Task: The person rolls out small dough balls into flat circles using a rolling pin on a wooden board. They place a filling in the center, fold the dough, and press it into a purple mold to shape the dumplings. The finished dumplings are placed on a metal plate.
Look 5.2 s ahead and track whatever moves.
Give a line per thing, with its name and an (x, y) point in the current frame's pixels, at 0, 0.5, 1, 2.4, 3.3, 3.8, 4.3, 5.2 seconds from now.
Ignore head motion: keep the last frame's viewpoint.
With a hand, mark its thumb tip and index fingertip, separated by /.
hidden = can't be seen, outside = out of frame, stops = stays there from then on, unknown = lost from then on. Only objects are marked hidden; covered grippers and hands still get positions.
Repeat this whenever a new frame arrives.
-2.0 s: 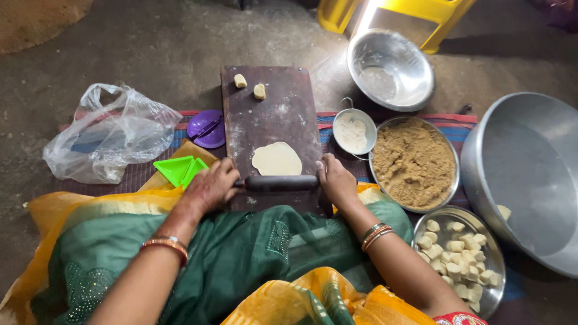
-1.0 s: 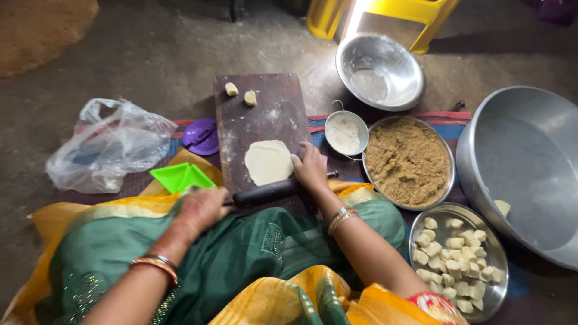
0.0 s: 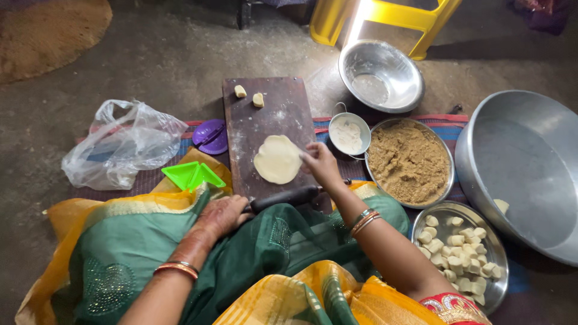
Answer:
dark rolling pin: (284, 199) (284, 162) (275, 170) (284, 157) (342, 193) stops
dough wrapper (dumpling): (278, 160) (281, 134) (281, 134) (281, 134) (277, 165) (273, 159) (269, 160) (310, 145)
purple dumpling mold: (211, 136) (211, 136) (211, 136) (211, 136) (211, 136) (211, 136) (211, 136) (224, 136)
left hand: (250, 217)/(244, 207) (256, 157)/(243, 141) (246, 186)/(230, 166) (257, 153)/(245, 138) (305, 224)/(302, 214) (273, 187)/(270, 180) (188, 176)/(172, 177) (219, 134)/(211, 138)
right hand: (304, 153)/(307, 149) (318, 142)/(332, 134) (310, 147)/(321, 140) (318, 131)/(327, 131) (296, 151)/(303, 142) (293, 148)/(298, 147) (294, 156)/(293, 155) (334, 164)/(328, 162)

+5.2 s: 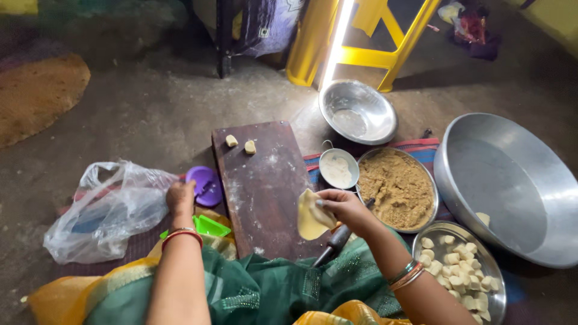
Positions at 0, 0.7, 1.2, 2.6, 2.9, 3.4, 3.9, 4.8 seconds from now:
dough wrapper (dumpling): (312, 215) (258, 206) (266, 218) (271, 223) (274, 225) (271, 230) (274, 231) (266, 233)
purple dumpling mold: (204, 185) (255, 239) (280, 252) hidden hidden hidden hidden hidden
left hand: (196, 179)/(188, 184) (229, 209)/(253, 198) (219, 214)/(257, 199) (227, 220)/(261, 209) (226, 222)/(260, 210) (249, 222)/(271, 213) (254, 221)/(274, 214) (247, 224)/(266, 215)
right hand: (321, 202)/(314, 200) (265, 230)/(257, 222) (274, 257)/(270, 244) (273, 261)/(263, 244) (273, 261)/(266, 244) (380, 216)/(389, 206) (363, 226)/(368, 205) (367, 223)/(370, 219)

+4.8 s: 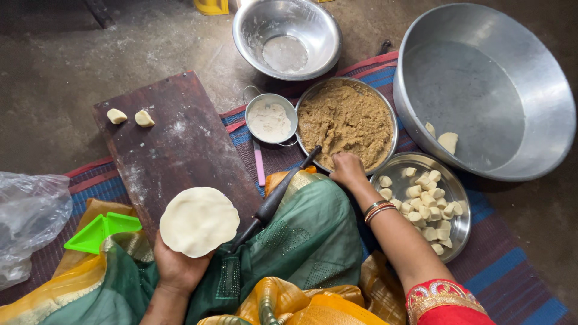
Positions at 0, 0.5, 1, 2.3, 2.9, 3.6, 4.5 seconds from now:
dough wrapper (dumpling): (199, 221) (194, 225) (195, 226) (196, 226) (195, 226) (211, 226) (201, 205)
purple dumpling mold: hidden hidden hidden hidden hidden (195, 231) (209, 233)
left hand: (166, 221)/(193, 202) (160, 225)/(187, 205) (160, 227)/(188, 207) (168, 225)/(196, 205) (164, 227)/(190, 205) (184, 226)/(193, 211) (204, 236)/(198, 212)
right hand: (334, 171)/(337, 166) (335, 175)/(339, 164) (335, 175)/(337, 161) (204, 225)/(202, 212) (206, 223)/(209, 213) (217, 223)/(214, 216) (232, 217)/(228, 213)

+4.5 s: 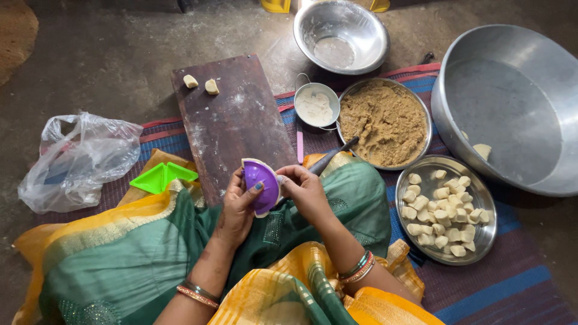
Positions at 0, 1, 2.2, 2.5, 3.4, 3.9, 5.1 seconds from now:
dough wrapper (dumpling): (257, 162) (257, 155) (265, 164) (266, 165) (277, 183) (274, 173) (273, 177)
right hand: (280, 177)/(277, 175) (282, 181)/(276, 177) (280, 186)/(283, 178) (282, 184)/(284, 177) (288, 187)/(279, 180) (282, 186)/(280, 182) (277, 191)/(271, 184)

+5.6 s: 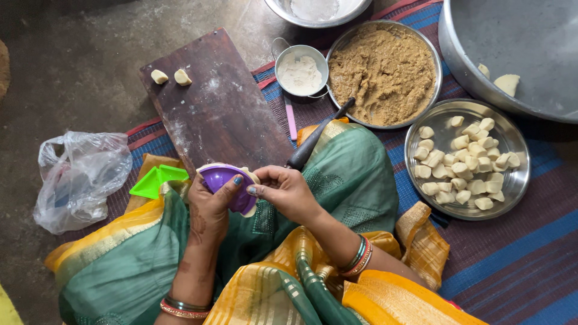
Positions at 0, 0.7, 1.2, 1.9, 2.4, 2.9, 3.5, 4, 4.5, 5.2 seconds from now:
purple dumpling mold: (229, 187) (222, 177) (222, 179) (232, 193) (235, 214) (237, 228) (228, 222) (225, 212) (205, 197) (217, 195)
small dough scrap: hidden hidden hidden (241, 174) (256, 206) (260, 235) (251, 223) (243, 203) (250, 216) (264, 197)
left hand: (236, 180)/(228, 171) (206, 163)/(211, 158) (207, 165)/(213, 161) (222, 175)/(229, 171) (242, 205)/(243, 189) (250, 229)/(260, 209) (241, 218)/(251, 194) (234, 207)/(236, 190) (207, 188)/(213, 177) (216, 182)/(214, 172)
right hand: (252, 189)/(248, 180) (235, 208)/(236, 177) (243, 203)/(238, 186) (250, 181)/(248, 172) (262, 212)/(240, 160) (266, 247)/(231, 193) (257, 230)/(235, 190) (246, 208)/(240, 194) (250, 220)/(248, 215) (239, 203)/(243, 199)

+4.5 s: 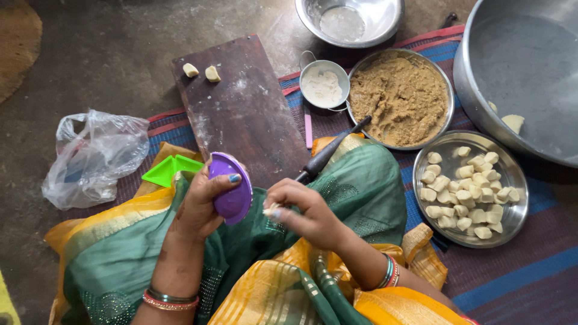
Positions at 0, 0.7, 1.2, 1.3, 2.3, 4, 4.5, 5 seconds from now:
dough wrapper (dumpling): hidden hidden hidden hidden (274, 164) (477, 103) (473, 103) (472, 85)
purple dumpling mold: (230, 188) (241, 188) (251, 176) (252, 177) (255, 174) (236, 164) (229, 155) (222, 146)
small dough scrap: (272, 211) (284, 196) hidden hidden hidden (270, 147) stops
left hand: (234, 179)/(239, 170) (242, 175)/(240, 165) (252, 176)/(249, 153) (252, 176)/(250, 155) (223, 177)/(254, 165) (227, 177)/(227, 155) unknown
right hand: (273, 214)/(271, 210) (261, 198)/(265, 195) (270, 187)/(268, 179) (271, 188)/(269, 180) (300, 161)/(292, 159) (479, 102)/(483, 97) (472, 102)/(482, 101) (512, 99)/(518, 93)

